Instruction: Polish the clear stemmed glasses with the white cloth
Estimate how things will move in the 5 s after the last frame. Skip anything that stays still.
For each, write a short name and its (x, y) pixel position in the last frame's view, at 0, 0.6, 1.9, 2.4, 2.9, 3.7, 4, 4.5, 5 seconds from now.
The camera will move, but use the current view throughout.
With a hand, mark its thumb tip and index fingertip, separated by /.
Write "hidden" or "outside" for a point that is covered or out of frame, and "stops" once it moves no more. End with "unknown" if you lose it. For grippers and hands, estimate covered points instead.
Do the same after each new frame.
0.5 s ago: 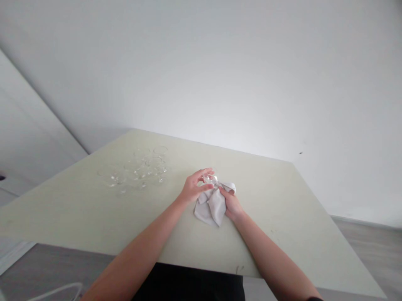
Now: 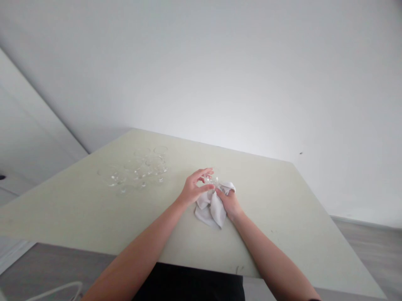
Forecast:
white cloth: (212, 207) (214, 207) (209, 233) stops
clear stemmed glass: (214, 182) (209, 178) (218, 182) (227, 176) stops
left hand: (214, 187)/(212, 169) (210, 181)/(207, 166) (216, 192)/(215, 192) (215, 195)/(223, 191) (210, 185)/(210, 178) (176, 164)/(171, 160) (175, 165)/(172, 161) (175, 164)/(172, 161) (172, 165)/(172, 160)
right hand: (216, 189)/(216, 186) (219, 188)/(219, 187) (201, 225)/(205, 223) (201, 225)/(202, 223) unknown

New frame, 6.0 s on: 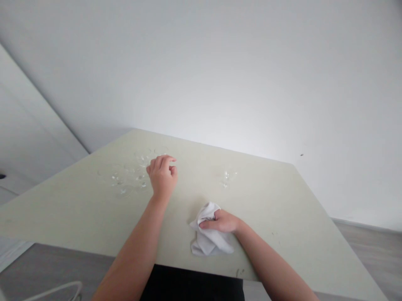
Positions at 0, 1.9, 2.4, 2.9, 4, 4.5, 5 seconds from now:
left hand: (170, 167)/(175, 161) (173, 167)/(176, 160) (173, 168)/(176, 161) (175, 168)/(179, 162) (177, 167)/(180, 162) stops

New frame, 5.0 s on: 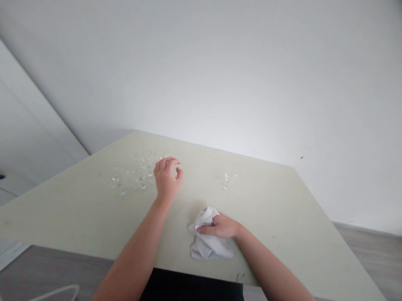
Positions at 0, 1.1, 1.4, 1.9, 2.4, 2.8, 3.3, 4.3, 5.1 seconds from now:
left hand: (178, 170)/(181, 165) (179, 170)/(183, 166) (181, 170)/(184, 167) (181, 170)/(184, 167) (181, 171)/(185, 167) (183, 170)/(186, 168) stops

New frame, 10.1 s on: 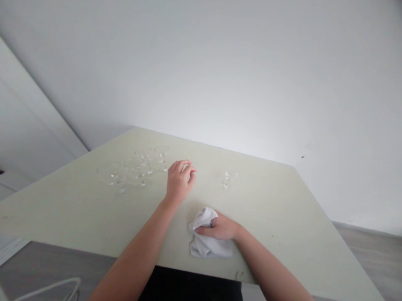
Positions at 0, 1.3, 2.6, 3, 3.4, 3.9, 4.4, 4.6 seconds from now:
white cloth: (207, 238) (207, 238) (209, 228) (208, 227) (209, 220) (210, 222) (214, 223) (213, 223)
clear stemmed glass: (185, 176) (185, 176) (198, 182) (201, 187) (206, 189) (206, 193) (211, 195) (211, 194)
left hand: (191, 173)/(194, 173) (191, 173)/(194, 172) (206, 183)/(206, 169) (206, 189)/(218, 181) (210, 192)/(217, 185) (209, 198)/(225, 190) (208, 196)/(204, 194) (203, 185)/(197, 194)
right hand: (197, 233)/(195, 232) (197, 233)/(194, 232) (212, 203)/(203, 209) (211, 202)/(205, 203) (212, 199)/(210, 195) (208, 203)/(213, 192) (227, 191)/(217, 195) (219, 197)/(217, 195)

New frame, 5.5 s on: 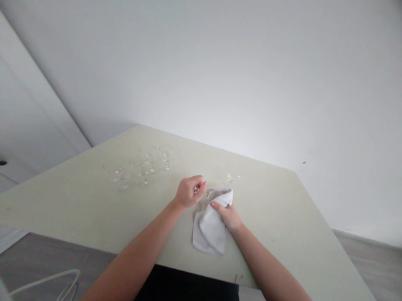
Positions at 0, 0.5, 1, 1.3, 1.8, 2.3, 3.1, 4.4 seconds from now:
left hand: (205, 184)/(198, 192) (206, 179)/(197, 189) (205, 182)/(197, 190) (205, 178)/(197, 188) (209, 186)/(202, 191) (205, 175)/(197, 186) (205, 177)/(198, 188) (207, 182)/(197, 190)
right hand: (211, 204)/(215, 196) (210, 205)/(214, 194) (208, 206)/(213, 194) (208, 205)/(216, 191) (214, 201)/(214, 195) (209, 207)/(218, 190) (225, 195)/(223, 200) (218, 198)/(220, 200)

